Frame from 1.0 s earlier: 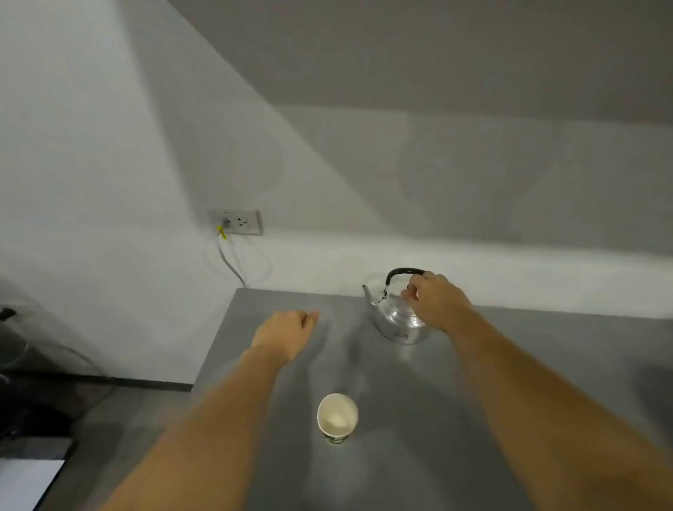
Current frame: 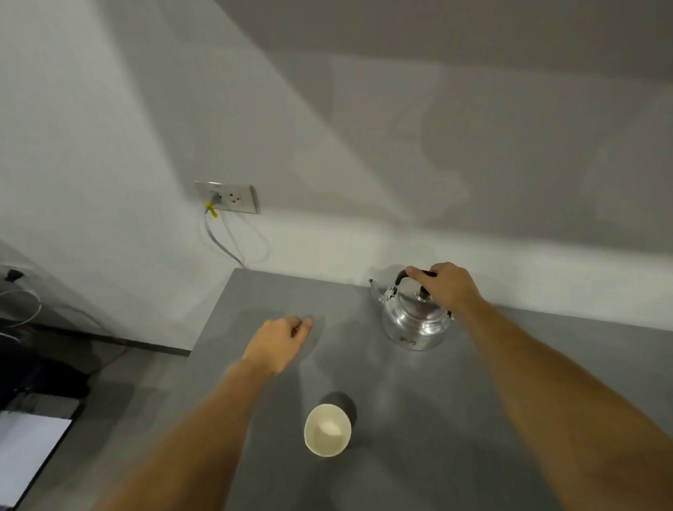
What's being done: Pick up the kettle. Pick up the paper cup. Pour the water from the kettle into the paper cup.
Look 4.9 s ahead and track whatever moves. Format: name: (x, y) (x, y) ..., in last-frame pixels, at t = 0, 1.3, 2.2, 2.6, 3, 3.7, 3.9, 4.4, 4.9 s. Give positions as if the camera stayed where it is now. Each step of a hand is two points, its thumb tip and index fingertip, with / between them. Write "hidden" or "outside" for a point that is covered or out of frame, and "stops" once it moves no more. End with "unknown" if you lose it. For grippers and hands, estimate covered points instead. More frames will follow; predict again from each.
silver metal kettle with black handle: (415, 316) (421, 444) (419, 436) (423, 432) (420, 428) (423, 428) stops
left hand: (308, 319)/(296, 344) (339, 472)/(338, 412) (338, 458)/(335, 410) stops
right hand: (407, 266)/(428, 289) (390, 402)/(432, 416) (346, 408)/(382, 414) (340, 405)/(379, 414) (341, 403)/(379, 414) (342, 402)/(375, 415) stops

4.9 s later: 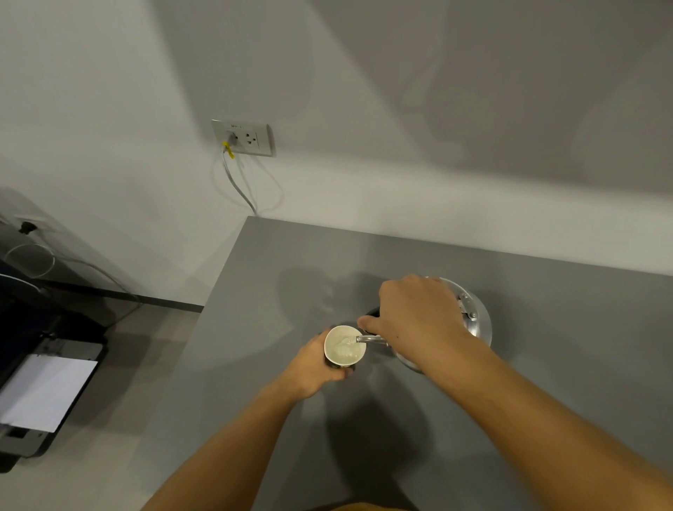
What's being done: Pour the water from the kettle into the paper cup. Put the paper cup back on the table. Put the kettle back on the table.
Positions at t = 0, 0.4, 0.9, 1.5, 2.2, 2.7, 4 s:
silver metal kettle with black handle: (440, 327) (440, 327) (442, 328) (432, 354) (456, 375) (455, 322) (428, 247)
left hand: (353, 375)/(354, 336) (353, 375)/(354, 335) (353, 375)/(354, 334) (356, 376)/(356, 335) (343, 337)/(342, 336) (341, 287)/(342, 301) (353, 252)/(350, 264)
right hand: (364, 310)/(394, 315) (366, 309)/(395, 316) (366, 308)/(398, 315) (381, 312)/(415, 325) (417, 319)/(452, 342) (436, 255)/(472, 290) (435, 196)/(441, 221)

